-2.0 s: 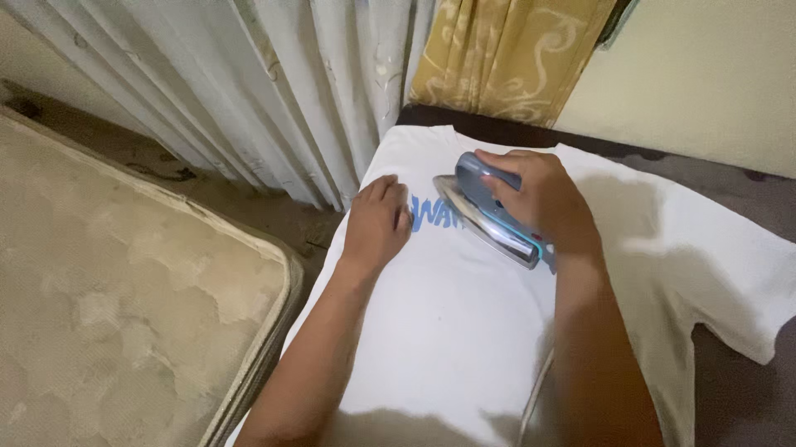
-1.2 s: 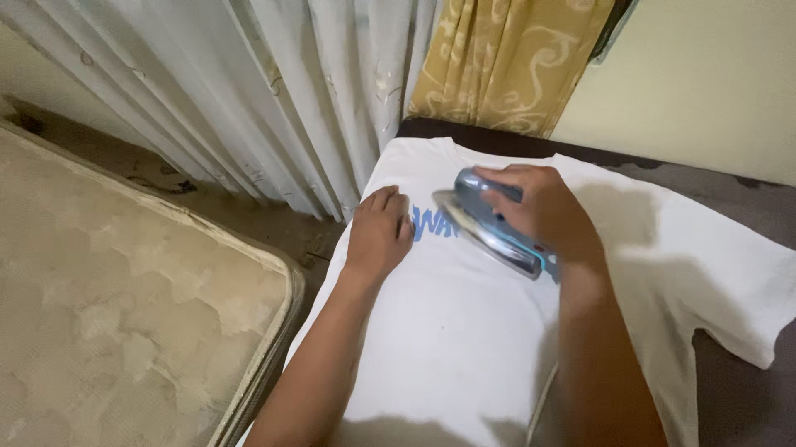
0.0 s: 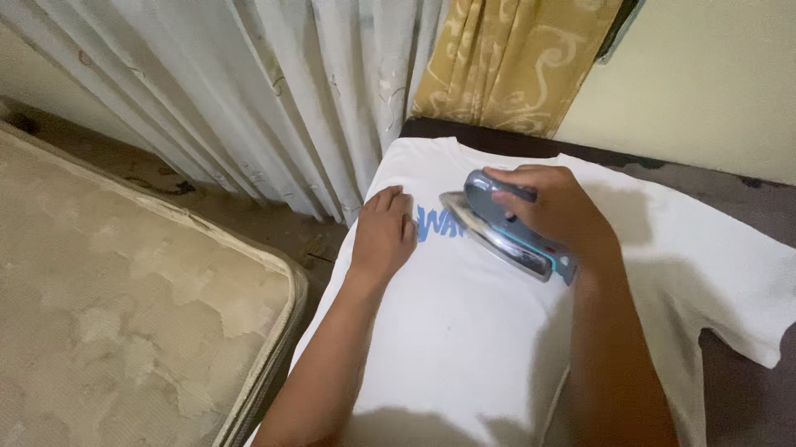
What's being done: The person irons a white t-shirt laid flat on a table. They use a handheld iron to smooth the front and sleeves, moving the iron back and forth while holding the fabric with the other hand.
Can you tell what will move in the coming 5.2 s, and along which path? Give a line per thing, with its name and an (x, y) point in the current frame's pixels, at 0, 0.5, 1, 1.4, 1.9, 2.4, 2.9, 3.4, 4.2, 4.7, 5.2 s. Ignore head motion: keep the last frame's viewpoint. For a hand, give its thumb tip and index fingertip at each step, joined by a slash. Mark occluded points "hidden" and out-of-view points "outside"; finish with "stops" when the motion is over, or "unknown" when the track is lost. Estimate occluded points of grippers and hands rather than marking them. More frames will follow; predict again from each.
blue and silver clothes iron: (502, 227) (500, 220) (496, 222) (501, 221) (503, 238) (499, 232) (500, 222) (501, 239) (507, 236) (500, 249) (491, 263)
right hand: (496, 200)/(485, 172) (499, 190)/(491, 162) (494, 192)/(486, 168) (502, 190)/(497, 163) (497, 215)/(481, 184) (490, 200)/(476, 172) (499, 189)/(492, 161) (493, 220)/(476, 193) (504, 209)/(494, 185) (494, 215)/(482, 181) (483, 236)/(474, 208)

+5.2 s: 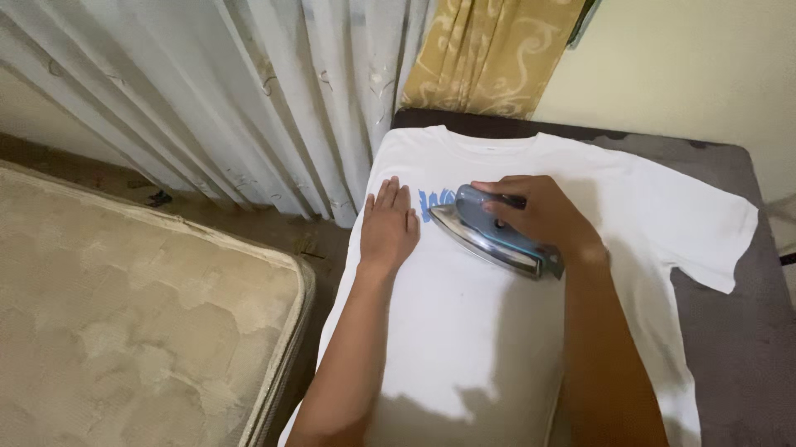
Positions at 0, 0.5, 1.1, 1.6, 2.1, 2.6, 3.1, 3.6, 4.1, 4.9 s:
blue and silver clothes iron: (493, 231) (503, 220) (518, 181) (526, 213) (573, 208) (570, 197) (575, 173) (577, 168) (581, 189) (578, 193)
left hand: (410, 212)/(402, 188) (413, 214)/(404, 189) (441, 224)/(431, 196) (485, 219)/(481, 199) (490, 198)/(484, 173) (494, 185)/(488, 158) (497, 189)/(491, 160) (501, 191)/(498, 162) (501, 187)/(495, 157) (481, 191)/(484, 167)
right hand: (484, 207)/(473, 183) (504, 184)/(509, 155) (529, 159)/(543, 141) (534, 177)/(543, 146) (579, 170)/(586, 142) (577, 172)/(570, 135) (591, 134)/(587, 98) (585, 131)/(585, 100) (578, 163)/(566, 130) (570, 166)/(553, 145)

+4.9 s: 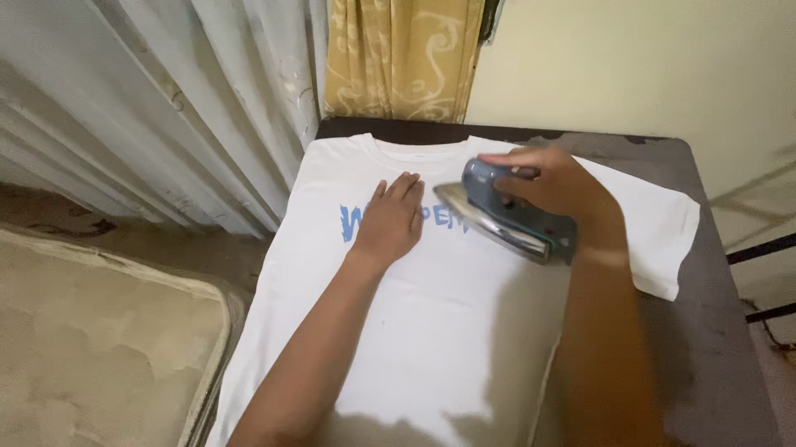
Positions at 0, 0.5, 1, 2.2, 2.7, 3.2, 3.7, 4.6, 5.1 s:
blue and silver clothes iron: (502, 211) (496, 213) (494, 234) (489, 225) (485, 227) (479, 237) (479, 223) (480, 238) (475, 261)
left hand: (417, 209)/(420, 185) (401, 223)/(399, 194) (400, 226)/(398, 197) (393, 224)/(393, 198) (388, 223)/(388, 196) (386, 223)/(386, 197) (383, 220)/(388, 196) (385, 232)/(386, 211) (373, 249)/(371, 221)
right hand: (492, 183)/(475, 161) (488, 182)/(479, 159) (483, 221)/(457, 192) (479, 207)/(462, 175) (473, 211)/(456, 182) (471, 225)/(448, 197) (473, 200)/(458, 171) (470, 217)/(452, 189) (475, 236)/(461, 203)

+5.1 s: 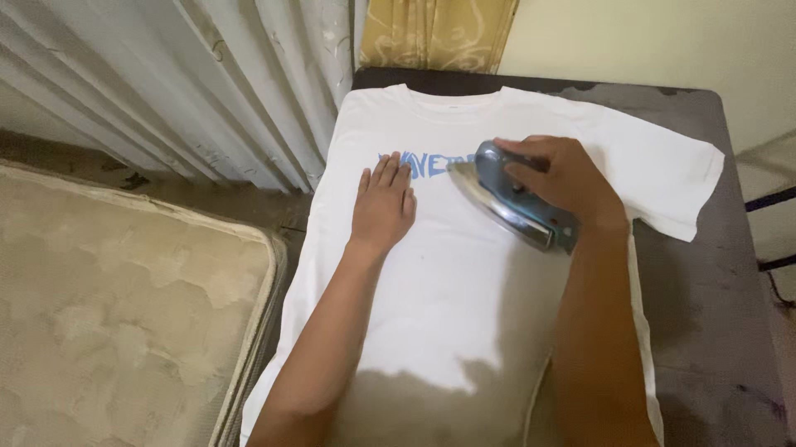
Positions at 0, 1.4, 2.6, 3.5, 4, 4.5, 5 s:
blue and silver clothes iron: (511, 196) (484, 204) (489, 229) (482, 216) (481, 190) (470, 191) (447, 165)
left hand: (407, 192)/(405, 165) (412, 267)/(393, 171) (397, 264)/(384, 171) (388, 213)/(388, 171) (392, 183)/(392, 155) (389, 178)/(386, 153) (387, 163)/(373, 137)
right hand: (512, 171)/(499, 140) (478, 183)/(462, 156) (493, 222)/(466, 195) (477, 202)/(460, 172) (478, 161)/(468, 133) (464, 163)/(454, 138) (445, 126)/(443, 100)

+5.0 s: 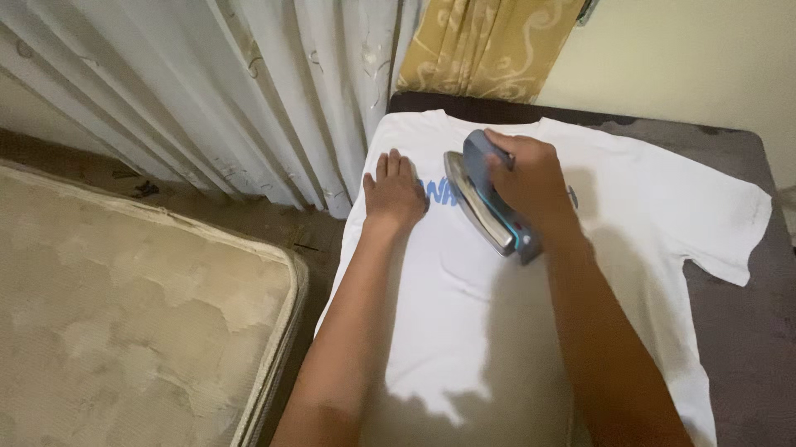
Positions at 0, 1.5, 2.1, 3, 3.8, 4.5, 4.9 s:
blue and silver clothes iron: (488, 196) (460, 160) (454, 153) (452, 144) (453, 146) (457, 146) (462, 140)
left hand: (416, 187)/(402, 158) (410, 167)/(401, 145) (411, 172)/(400, 142) stops
right hand: (488, 157)/(487, 129) (456, 125)/(454, 108) (450, 119)/(449, 102) (443, 108)/(443, 87) (448, 107)/(445, 90) (454, 109)/(452, 91) (460, 83)/(470, 64)

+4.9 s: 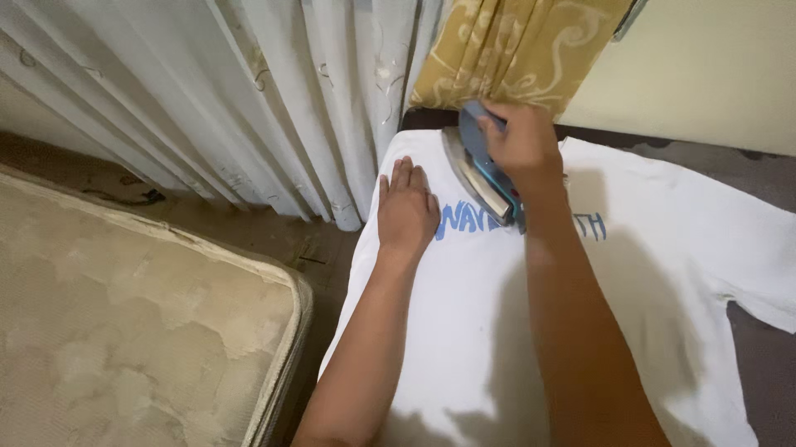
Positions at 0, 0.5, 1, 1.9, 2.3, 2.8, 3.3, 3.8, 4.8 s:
blue and silver clothes iron: (483, 168) (479, 170) (475, 170) (473, 175) (482, 169) (545, 224) (565, 222) (483, 188) (456, 168)
left hand: (427, 195)/(416, 168) (432, 196)/(421, 168) (430, 196)/(421, 169) (429, 196)/(416, 171) (429, 197)/(417, 170) (440, 205)/(431, 173) (433, 205)/(419, 173) (419, 203)/(406, 173) (419, 200)/(403, 175)
right hand: (483, 107)/(494, 86) (472, 126)/(475, 105) (474, 132)/(476, 111) (466, 140)/(464, 116) (477, 128)/(480, 106) (536, 183)/(533, 156) (564, 178)/(564, 152) (472, 145)/(470, 123) (441, 134)/(437, 111)

